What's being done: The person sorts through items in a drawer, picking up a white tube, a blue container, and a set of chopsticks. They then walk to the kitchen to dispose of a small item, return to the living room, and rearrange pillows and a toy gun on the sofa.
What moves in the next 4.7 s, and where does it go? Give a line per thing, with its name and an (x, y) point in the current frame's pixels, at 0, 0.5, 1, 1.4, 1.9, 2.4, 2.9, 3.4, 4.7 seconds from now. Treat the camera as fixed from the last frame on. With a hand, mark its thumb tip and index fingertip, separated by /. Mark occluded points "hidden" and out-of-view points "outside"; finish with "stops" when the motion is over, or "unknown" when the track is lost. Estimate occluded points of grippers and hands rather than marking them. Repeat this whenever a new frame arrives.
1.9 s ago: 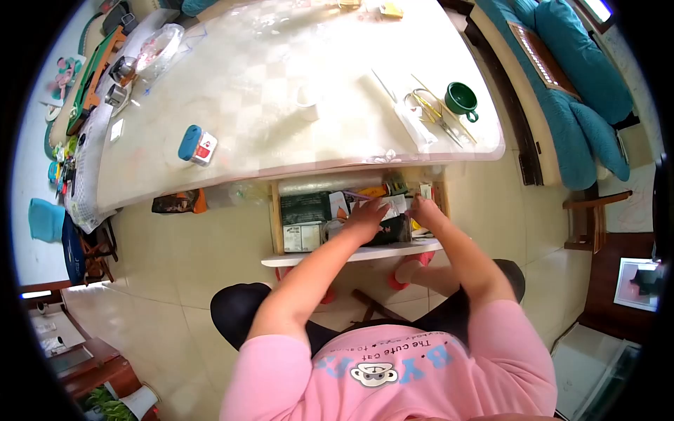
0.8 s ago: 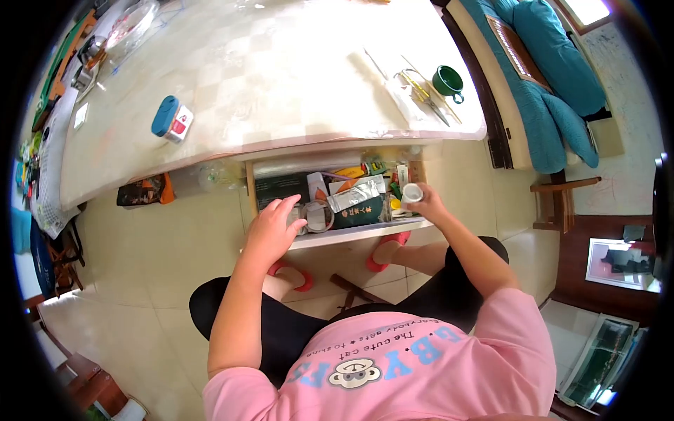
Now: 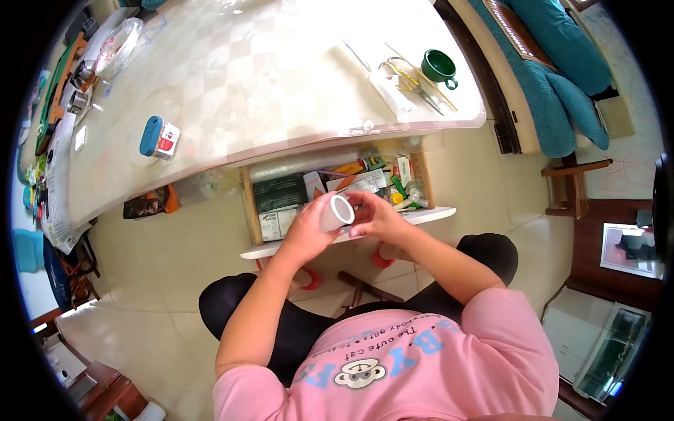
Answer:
small white bottle: (336, 213) (321, 211) (326, 213) (334, 220) (400, 167) (395, 152) hidden hidden (390, 154)
small clear plastic cap: hidden hidden (358, 207) (339, 221) hidden hidden hidden hidden hidden
left hand: (345, 234)/(338, 192) (330, 226)/(318, 192) (332, 228)/(326, 198) (338, 238)/(335, 207) (337, 239)/(333, 208) unknown
right hand: (350, 234)/(345, 195) (393, 171)/(394, 159) (370, 218)/(364, 194) (346, 245)/(346, 205) (399, 176)/(405, 159) (392, 161)/(398, 144) (391, 160)/(390, 148) (390, 160)/(388, 148) (439, 100)/(447, 101)

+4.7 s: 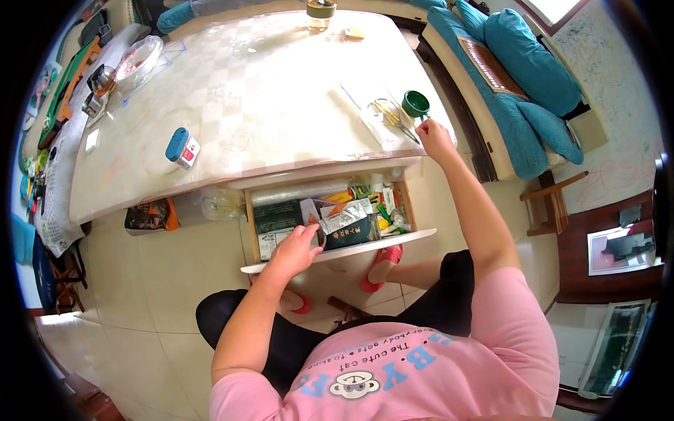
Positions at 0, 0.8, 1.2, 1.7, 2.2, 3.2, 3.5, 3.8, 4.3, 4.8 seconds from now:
gold-handled scissors: (393, 118) (390, 110) (418, 103) (398, 216) (346, 232) (348, 217) stops
toothpick container with blue lid: (183, 147) (183, 147) (183, 147) (183, 147) (183, 147) (183, 147) (183, 147) (183, 147) (236, 160) (398, 220)
left hand: (319, 250)/(315, 227) (317, 251)/(313, 227) (314, 251)/(310, 228) (318, 249)/(316, 226) (319, 244)/(317, 222) (310, 245)/(304, 224) (309, 248)/(303, 228) (306, 253)/(301, 234) (300, 253)/(295, 232) (316, 248)/(313, 228)
right hand: (416, 131)/(422, 132) (406, 131)/(408, 123) (419, 135)/(419, 131) (416, 227)/(417, 225) (367, 230)/(361, 228) (360, 218)/(356, 215) (266, 180)/(256, 166) (183, 145)/(151, 139) (240, 169)/(234, 149) (407, 222)/(402, 212)

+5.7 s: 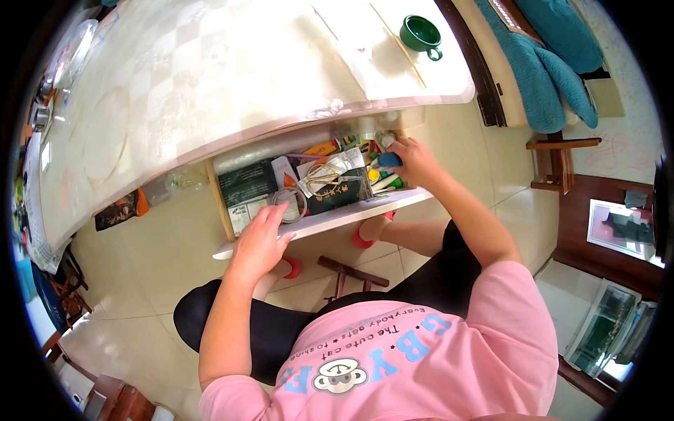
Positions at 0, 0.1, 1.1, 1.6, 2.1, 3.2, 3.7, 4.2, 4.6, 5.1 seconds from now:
toothpick container with blue lid: (388, 161) (380, 172) (300, 232) (299, 234) (299, 235) (299, 234) (299, 234) (299, 234) (310, 229) (403, 163)
slim white tube: (384, 182) (384, 182) (384, 182) (378, 171) (377, 155) (376, 156) (374, 165) stops
left hand: (291, 236)/(284, 203) (298, 238)/(290, 199) (301, 238)/(306, 213) stops
right hand: (395, 168)/(392, 151) (386, 183)/(383, 165) (389, 176)/(386, 175) (389, 162)/(385, 159) (387, 168)/(391, 165) (385, 156)/(380, 161) (382, 169)/(379, 168) (399, 177)/(399, 178) (346, 235)/(331, 190) (397, 170)/(403, 154)

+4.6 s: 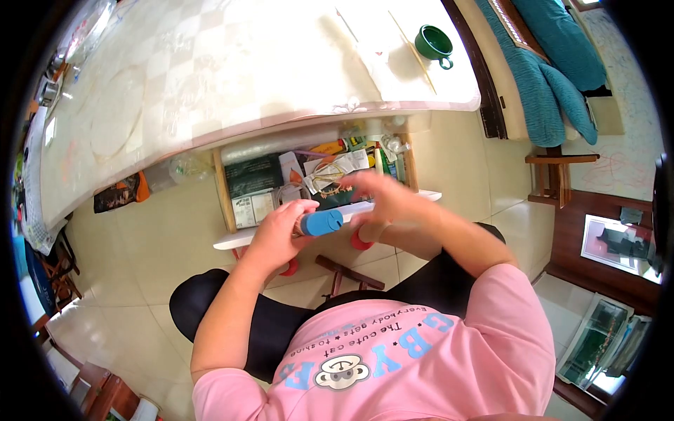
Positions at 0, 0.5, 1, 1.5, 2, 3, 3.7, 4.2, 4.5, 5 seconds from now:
toothpick container with blue lid: (317, 222) (408, 166) (397, 165) (396, 165) (370, 189) (316, 215) (315, 214) (302, 210) (305, 205) (305, 205)
small green bottle: (395, 187) (395, 187) (395, 187) (395, 187) (395, 180) (393, 167) (347, 68) (338, 56) stops
left hand: (310, 235)/(316, 206) (315, 236)/(310, 197) (312, 237)/(308, 200) (311, 238)/(307, 202) (321, 237)/(314, 193) (319, 230)/(320, 202) (315, 232)/(314, 203) (308, 225)/(304, 198) stops
right hand: (354, 228)/(342, 183) (403, 172)/(409, 157) (395, 174)/(400, 158) (396, 169)/(398, 157) (384, 194)/(371, 180) (396, 185)/(396, 184) (349, 78)/(345, 63) (399, 165)/(397, 163) (394, 191)/(392, 189) (384, 181)/(386, 180)

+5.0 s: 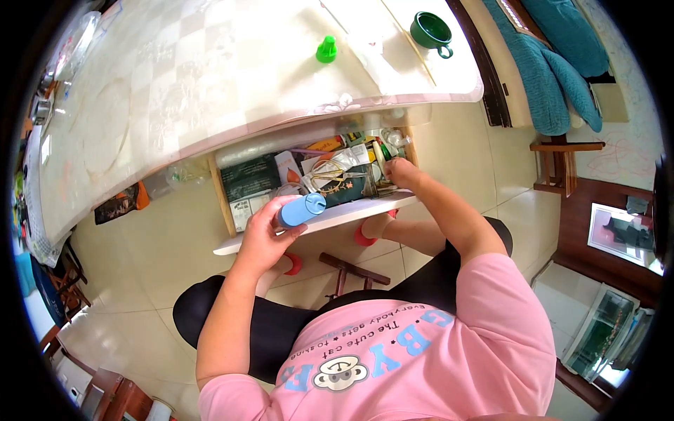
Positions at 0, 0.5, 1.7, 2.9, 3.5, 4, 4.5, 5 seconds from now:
toothpick container with blue lid: (299, 212) (300, 212) (391, 183) (391, 181) (391, 183) (396, 176) stops
left hand: (306, 228)/(299, 200) (304, 229)/(300, 201) (311, 241)/(306, 210) (307, 242)/(303, 213) (304, 243)/(300, 215) (301, 245)/(296, 215) stops
right hand: (385, 176)/(387, 175) (384, 195)/(388, 190) (398, 185)/(395, 175) (396, 191)/(392, 174) (394, 192)/(396, 181) (399, 181)/(401, 170) (398, 164)/(401, 165) (399, 172)/(398, 166)

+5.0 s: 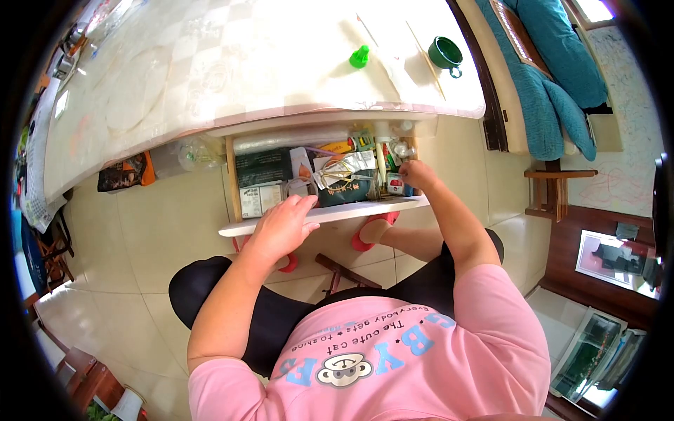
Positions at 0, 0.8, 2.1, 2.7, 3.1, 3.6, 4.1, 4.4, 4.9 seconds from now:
chopsticks in white wrapper: (385, 63) (385, 63) (283, 228) (288, 251) (324, 259) (360, 278) (369, 291) (370, 279) (372, 281)
left hand: (314, 225)/(312, 199) (314, 229)/(312, 202) (302, 253)/(316, 245) (302, 270)/(309, 257) (343, 290)/(346, 277) (375, 319)/(377, 307) (370, 325)/(367, 312) (364, 323)/(358, 303) (358, 304)/(358, 297)
right hand: (403, 178)/(403, 174) (422, 90)/(433, 77) (322, 286)/(316, 271) unknown

